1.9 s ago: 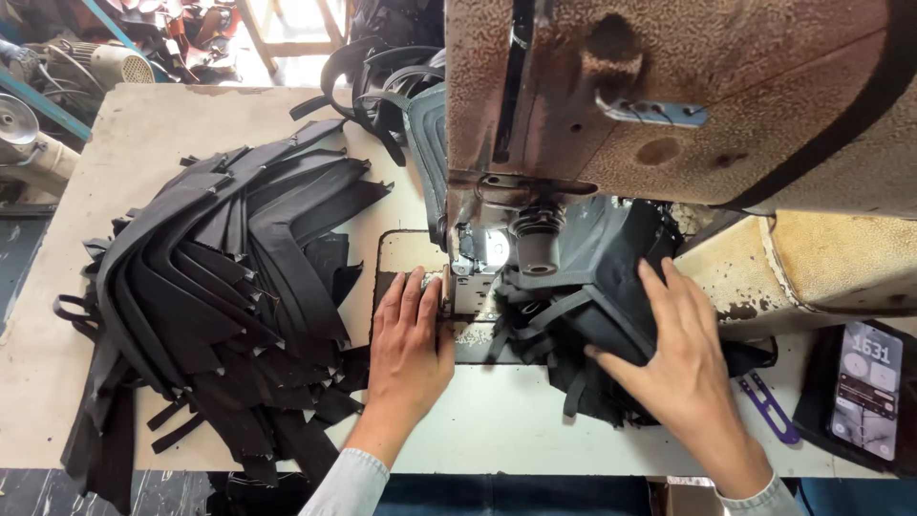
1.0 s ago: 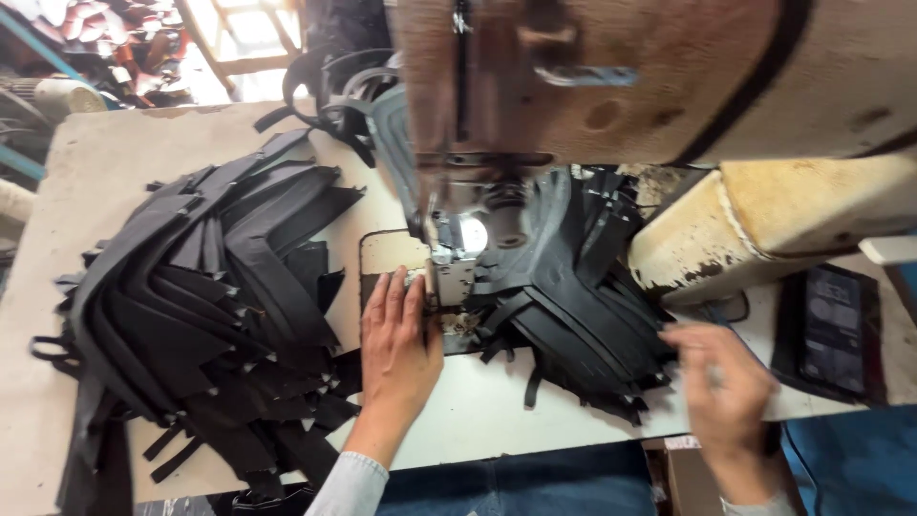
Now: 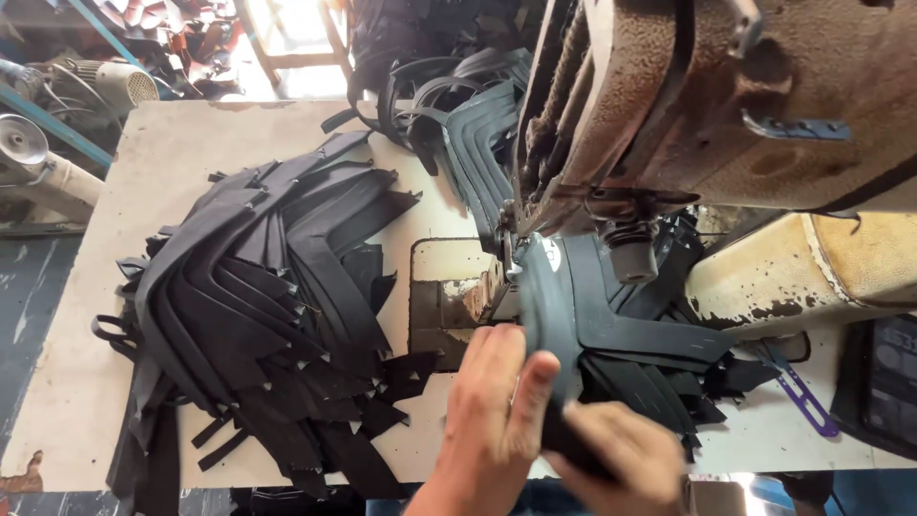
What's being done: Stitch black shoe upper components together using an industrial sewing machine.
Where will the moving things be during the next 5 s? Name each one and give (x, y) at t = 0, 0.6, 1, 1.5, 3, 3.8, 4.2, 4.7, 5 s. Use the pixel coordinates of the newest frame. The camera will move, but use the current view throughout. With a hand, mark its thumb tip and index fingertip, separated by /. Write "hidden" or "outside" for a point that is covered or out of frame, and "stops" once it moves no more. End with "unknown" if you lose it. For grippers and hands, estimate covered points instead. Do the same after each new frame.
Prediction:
black V-shaped shoe upper piece: (556, 365) (511, 344) (506, 333) (499, 310) (499, 214) (502, 155) (502, 212) (512, 244) (515, 284)
left hand: (541, 360)/(523, 340) (495, 307)/(498, 270) (495, 292)/(488, 244) (489, 348)/(476, 291) (488, 322)/(479, 276) (474, 187)/(487, 145) (480, 240)/(492, 230) (485, 258)/(497, 231) (467, 340)/(468, 283)
right hand: (547, 453)/(570, 407) (527, 449)/(526, 412) (535, 414)/(533, 391) (557, 363)/(546, 334) (531, 285)/(527, 270) (681, 224)/(565, 242) (686, 233)/(609, 272) (593, 334)/(570, 329) (535, 295)/(520, 269)

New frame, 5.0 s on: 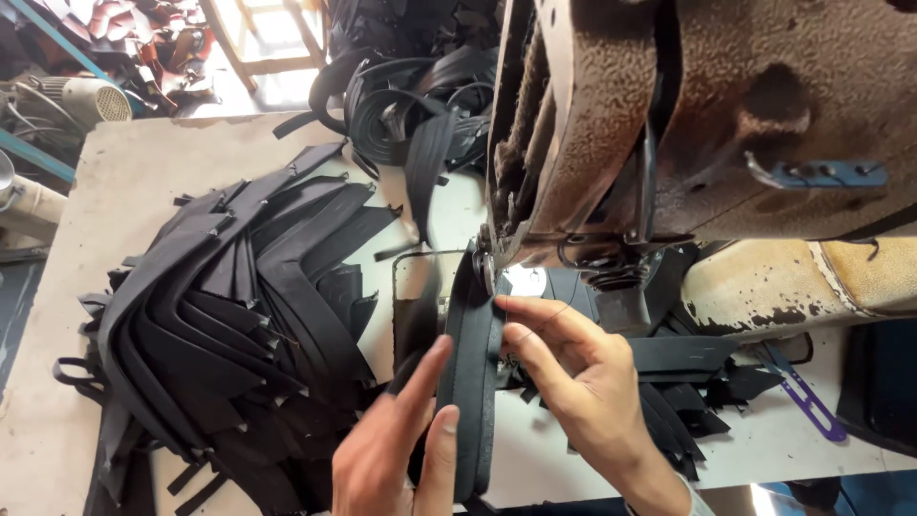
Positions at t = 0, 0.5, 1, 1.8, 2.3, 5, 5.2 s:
black V-shaped shoe upper piece: (470, 394) (481, 383) (468, 314) (475, 283) (460, 318) (464, 297) (458, 307)
left hand: (441, 397)/(437, 336) (469, 427)/(441, 346) (458, 335)/(443, 269) (448, 279)/(459, 258) (459, 370)/(435, 308) (460, 378)/(446, 320) (464, 388)/(442, 331)
right hand: (516, 334)/(499, 303) (504, 319)/(494, 301) (502, 319)/(494, 301) (539, 301)/(539, 268) (497, 318)/(489, 297) (887, 341)/(869, 333) (697, 348)/(690, 336)

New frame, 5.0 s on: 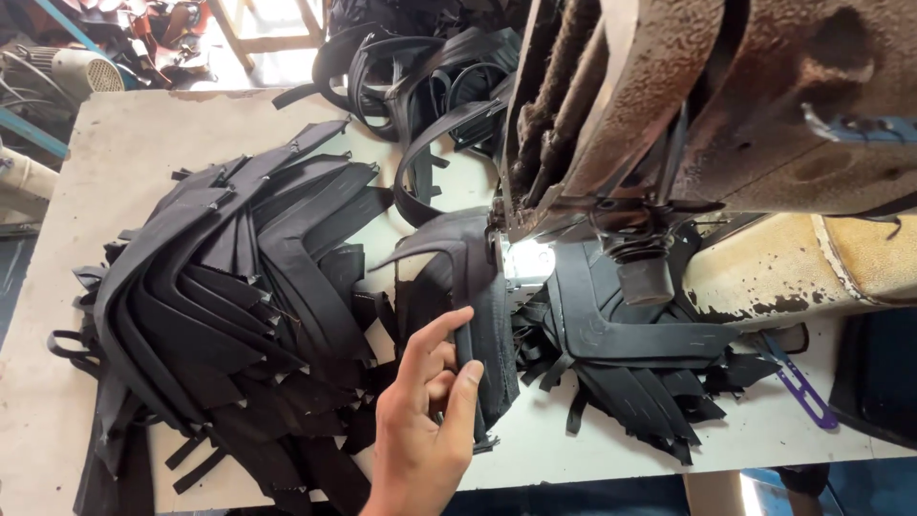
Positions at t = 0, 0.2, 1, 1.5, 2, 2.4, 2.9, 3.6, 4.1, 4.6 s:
black V-shaped shoe upper piece: (480, 294) (474, 303) (470, 312) (450, 349) (454, 346) (457, 364) (359, 363) (464, 350) (467, 368) (468, 356)
left hand: (473, 375)/(461, 316) (476, 384)/(457, 327) (487, 395)/(469, 348) (441, 440)/(449, 401) (448, 432)/(451, 403) (439, 466)/(445, 454) (364, 432)/(373, 411) (464, 429)/(460, 414) (481, 442)/(476, 430) (463, 433)/(460, 408)
right hand: (899, 354)/(881, 345) (715, 353)/(707, 341) (536, 348)/(526, 339) (579, 318)/(549, 302) (528, 427)/(492, 414) (514, 452)/(554, 446) (572, 411)/(610, 426) (510, 403)/(499, 394) (506, 418)/(517, 411) (493, 443)/(484, 402)

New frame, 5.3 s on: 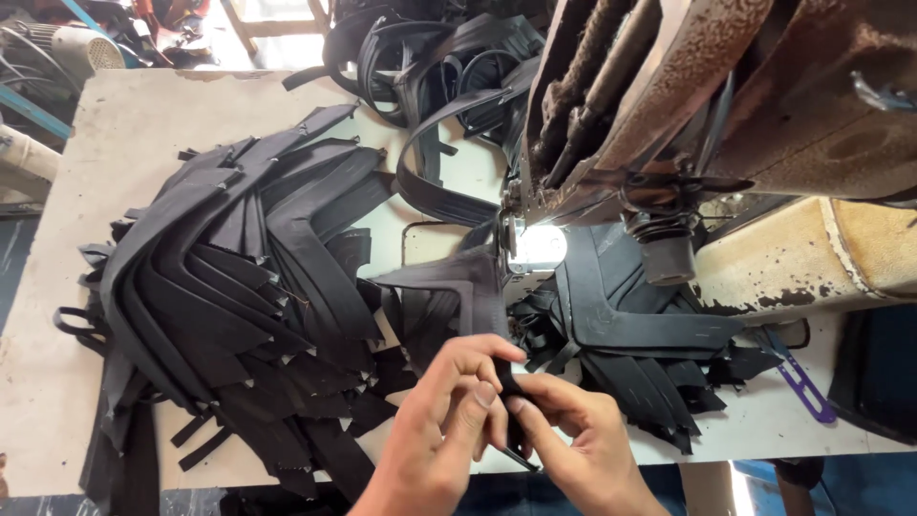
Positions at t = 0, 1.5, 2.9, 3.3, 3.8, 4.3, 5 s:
black V-shaped shoe upper piece: (483, 308) (484, 324) (488, 343) (476, 339) (479, 344) (500, 352) (463, 340)
left hand: (485, 385)/(491, 385) (481, 386)/(492, 387) (453, 410)/(474, 420) (445, 406)/(461, 412) (441, 410)/(456, 425) (406, 425)/(405, 425) (440, 402)/(464, 391)
right hand: (522, 410)/(513, 384) (518, 385)/(517, 384) (522, 396)/(525, 388) (510, 413)/(510, 383) (522, 404)/(507, 437) (549, 433)/(561, 430) (490, 378)/(465, 382)

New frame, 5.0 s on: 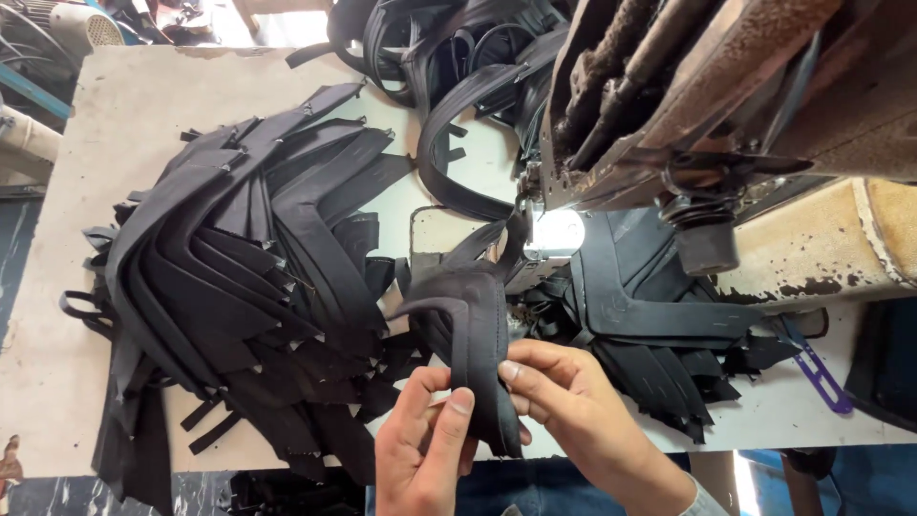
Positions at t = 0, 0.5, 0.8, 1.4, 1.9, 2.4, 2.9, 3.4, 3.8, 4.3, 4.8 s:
black V-shaped shoe upper piece: (483, 330) (452, 333) (502, 324) (408, 236) (493, 212) (496, 251) (530, 258) (531, 267) (531, 262) stops
left hand: (460, 394)/(484, 382) (482, 406)/(471, 389) (488, 408)/(476, 404) (423, 286)/(402, 260) (519, 273)/(517, 226) (545, 318)/(541, 300) (521, 258)/(524, 206) (527, 296)/(510, 235) (523, 295)/(504, 234) (528, 295)/(511, 236) (520, 286)/(511, 227)
right hand: (511, 369)/(484, 373) (505, 385)/(502, 373) (615, 312)/(603, 317) (556, 263)/(566, 247) (652, 276)/(632, 287) (549, 275)/(536, 267) (691, 232)/(665, 280) (566, 256)/(576, 235) (566, 257)/(571, 243) (564, 257)/(573, 241) (610, 231)/(632, 230)

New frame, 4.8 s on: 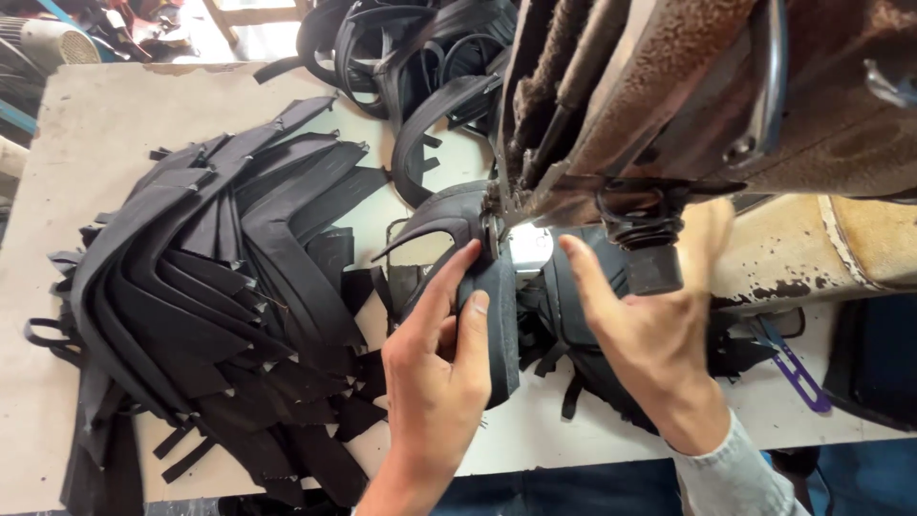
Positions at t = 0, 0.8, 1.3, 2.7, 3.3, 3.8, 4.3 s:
black V-shaped shoe upper piece: (490, 272) (479, 285) (483, 273) (522, 337) (514, 339) (510, 355) (512, 316)
left hand: (480, 300)/(469, 241) (472, 366)/(446, 294) (470, 318)/(449, 243) (502, 155)/(503, 140) (495, 294)/(481, 234) (488, 376)/(477, 313) (485, 353)/(474, 290)
right hand: (570, 242)/(590, 241) (516, 289)/(508, 268) (518, 288)/(511, 269) (542, 401)/(550, 340) (533, 428)/(537, 400) (554, 403)/(552, 375) (557, 343)/(551, 309)

